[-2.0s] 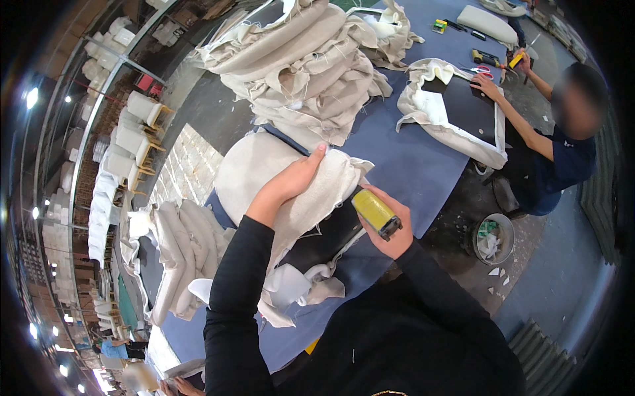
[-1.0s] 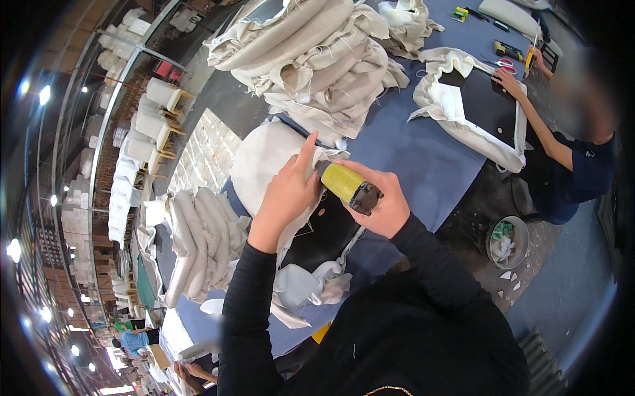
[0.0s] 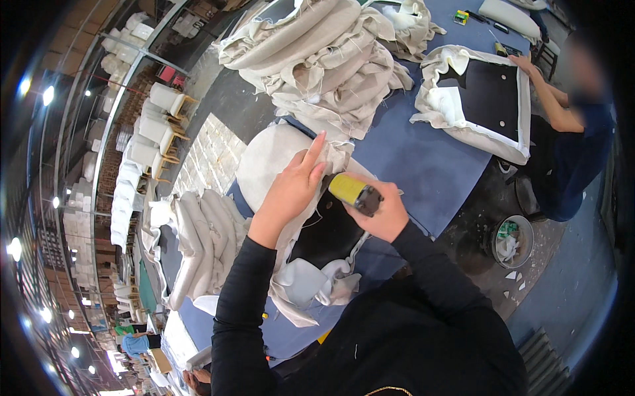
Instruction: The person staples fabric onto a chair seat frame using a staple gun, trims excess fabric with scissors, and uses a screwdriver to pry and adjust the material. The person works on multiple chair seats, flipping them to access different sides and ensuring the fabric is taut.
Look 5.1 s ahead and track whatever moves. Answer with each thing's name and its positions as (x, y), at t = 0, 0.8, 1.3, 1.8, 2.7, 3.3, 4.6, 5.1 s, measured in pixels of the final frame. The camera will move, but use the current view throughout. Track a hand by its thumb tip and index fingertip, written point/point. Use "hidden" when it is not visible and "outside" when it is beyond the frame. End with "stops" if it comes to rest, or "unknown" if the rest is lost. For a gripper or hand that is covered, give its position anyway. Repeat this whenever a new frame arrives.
fabric-covered chair seat: (313, 233) (311, 230) (307, 233) (310, 233) (312, 238) (311, 239) (302, 238) (296, 238)
yellow pneumatic staple gun: (353, 192) (347, 187) (348, 183) (344, 195) (342, 200) (332, 213) (316, 226) (314, 232)
left hand: (322, 166)/(318, 133) (321, 184)/(326, 133) (310, 177)/(306, 146) (310, 189)/(317, 149) (302, 194)/(298, 162) (301, 209)/(305, 165) (289, 224)/(288, 182) (273, 221)/(269, 200)
right hand: (349, 208)/(345, 175) (343, 199)/(340, 171) (341, 194)/(338, 165) (339, 208)/(335, 179) (334, 213)/(331, 182) (329, 226)/(321, 199) (317, 239)/(305, 212) (313, 241)/(301, 215)

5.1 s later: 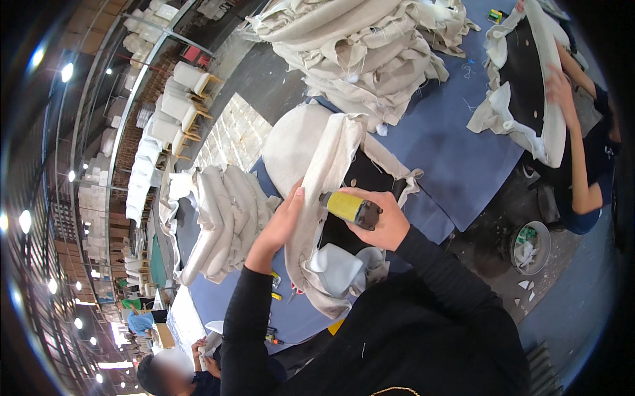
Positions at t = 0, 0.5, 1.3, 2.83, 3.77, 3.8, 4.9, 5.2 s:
fabric-covered chair seat: (327, 216) (335, 209) (339, 237) (384, 224) stops
yellow pneumatic staple gun: (351, 209) (344, 226) (432, 221) (473, 188) stops
long yellow-handled screwdriver: hidden hidden hidden (330, 257) (330, 257) (330, 257) (317, 257) (310, 261)
left hand: (306, 196)/(302, 174) (317, 218)/(318, 171) (314, 297)/(291, 254) (337, 262)/(345, 252) (371, 274)/(361, 275) (370, 274)/(361, 275) (333, 256)/(338, 255) (333, 245)/(344, 243)
right hand: (348, 219)/(339, 191) (350, 242)/(334, 201) (430, 237)/(422, 219) (471, 244)/(476, 218) (479, 232)/(482, 215) (479, 231)/(483, 215) (488, 251)/(496, 235) (483, 248)/(483, 246)

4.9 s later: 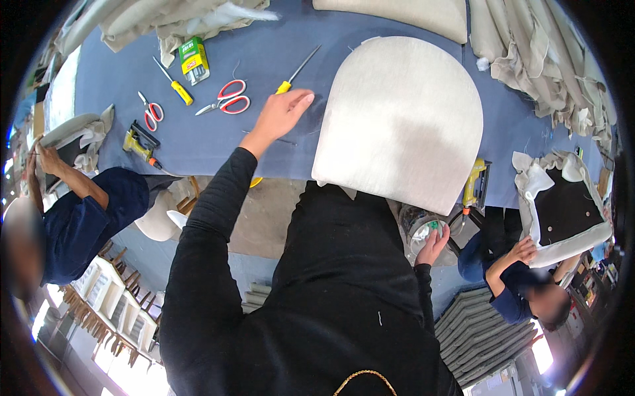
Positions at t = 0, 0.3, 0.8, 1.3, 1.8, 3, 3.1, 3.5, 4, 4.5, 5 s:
fabric-covered chair seat: (400, 124) (403, 123) (461, 154) (520, 186) (516, 166) (527, 186) (513, 168) (537, 183) (534, 172) (522, 158) (540, 185)
yellow pneumatic staple gun: (475, 184) (475, 184) (468, 174) (461, 165) (495, 180) (553, 197) (547, 199) (546, 181) (556, 192) (557, 190) (554, 201)
long yellow-handled screwdriver: (289, 83) (274, 82) hidden hidden hidden hidden hidden hidden hidden hidden hidden
left hand: (312, 99)/(312, 99) (326, 87)/(333, 92) (473, 102)/(512, 114) (492, 181)/(516, 128) (552, 104)/(527, 75) (546, 136)/(568, 115) (551, 113)/(539, 85) (566, 131)/(570, 101) (541, 124)/(574, 125) (560, 106)/(548, 81) (548, 145)/(573, 132)
right hand: (434, 230)/(445, 224) (435, 226)/(429, 217) (493, 213)/(485, 197) (448, 185)/(466, 173) (488, 190)/(491, 173) (540, 195)/(569, 186) (535, 195)/(563, 186) (534, 181)/(559, 167) (542, 192)/(574, 178) (545, 191)/(571, 176) (541, 200)/(572, 185)

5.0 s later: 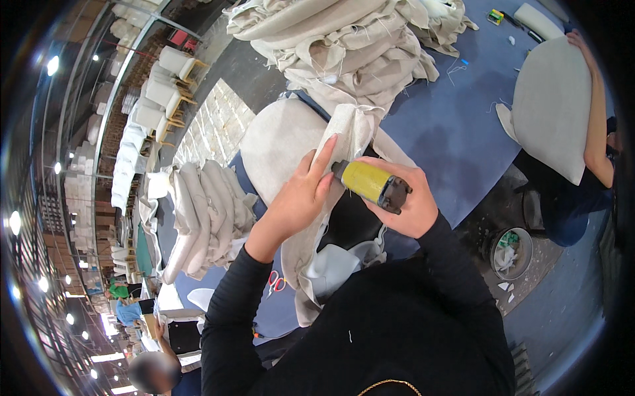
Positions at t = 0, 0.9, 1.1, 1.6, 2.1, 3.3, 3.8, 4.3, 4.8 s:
fabric-covered chair seat: (335, 208) (338, 208) (338, 209) (334, 209) (339, 215) (338, 203) (341, 211) (330, 207) (340, 296)
yellow pneumatic staple gun: (373, 184) (368, 207) (363, 213) (375, 205) (369, 218) (359, 234) (346, 256) (370, 249) (450, 185)
left hand: (328, 177)/(330, 135) (324, 193)/(337, 140) (321, 195)/(339, 139) (315, 178)/(316, 158) (324, 200)/(334, 159) (316, 219)/(325, 178) (310, 229)/(327, 184) (311, 253)/(297, 195) (290, 321)/(278, 297)
right hand: (367, 200)/(358, 159) (368, 226)/(356, 179) (364, 232)/(351, 186) (369, 222)/(359, 181) (366, 233)/(356, 188) (361, 246)/(348, 203) (345, 272)/(333, 226) (367, 267)/(359, 233) (435, 200)/(435, 185)

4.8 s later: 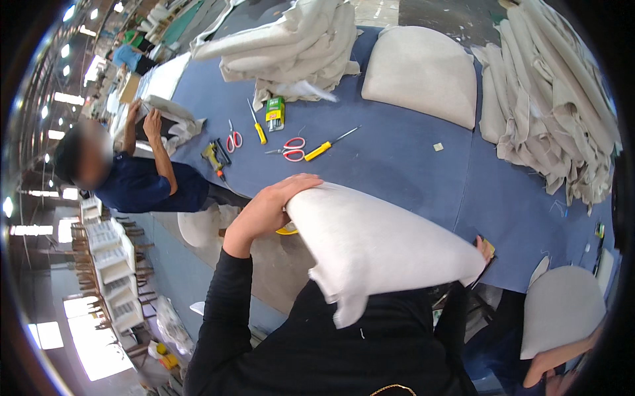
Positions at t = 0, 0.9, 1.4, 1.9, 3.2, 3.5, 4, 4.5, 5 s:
fabric-covered chair seat: (377, 243) (422, 193) (422, 186) (416, 188) (417, 187) (431, 197) (459, 179) (434, 176) (415, 185)
yellow pneumatic staple gun: (487, 251) (457, 267) stops
left hand: (300, 212)/(320, 181) (309, 156)/(329, 152) (379, 132)/(370, 117) (338, 173)/(350, 171) (360, 170)/(362, 165) (361, 135)/(371, 130) (321, 155)/(317, 150) (297, 154)/(294, 154) (308, 145)/(300, 155)
right hand: (468, 244)/(477, 237) (463, 244)/(477, 235) (474, 241)/(478, 236) (477, 237)/(479, 234) (477, 217)/(483, 214) (533, 232)/(528, 218) (502, 222)/(534, 203) (484, 192)/(530, 172) (486, 209)/(485, 174)

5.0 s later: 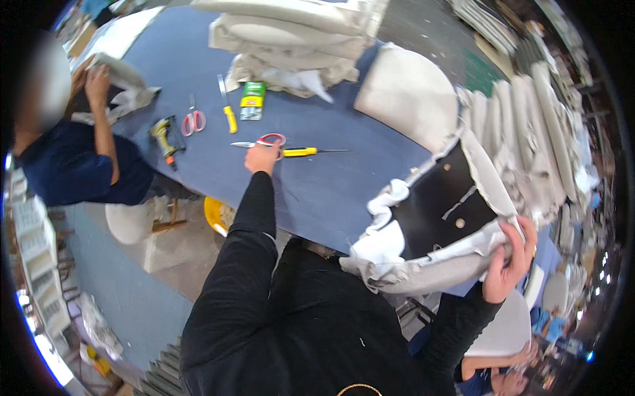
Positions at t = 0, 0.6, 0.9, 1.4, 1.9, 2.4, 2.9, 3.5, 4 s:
fabric-covered chair seat: (442, 220) (465, 229) (470, 219) (474, 231) (482, 239) (480, 237) (482, 234) (477, 226) (483, 222)
large red-and-white scissors: (264, 146) (366, 199) (440, 254) (456, 253) (457, 247) (462, 252) (458, 256) (467, 247) (465, 252)
left hand: (275, 142)/(260, 151) (362, 197)/(353, 194) (415, 265)/(423, 243) (422, 262)/(439, 235) (429, 245)/(440, 228) (424, 255)/(435, 240) (424, 267)/(433, 246) (434, 256)/(444, 238) (433, 262)/(439, 245)
right hand: (499, 246)/(505, 224) (488, 227)/(492, 218) (497, 260)/(499, 247) (493, 248)/(496, 240) (490, 236)/(496, 232) (491, 234)/(495, 229) (496, 240)/(497, 229) (493, 232)/(496, 226) (493, 228)/(496, 223)

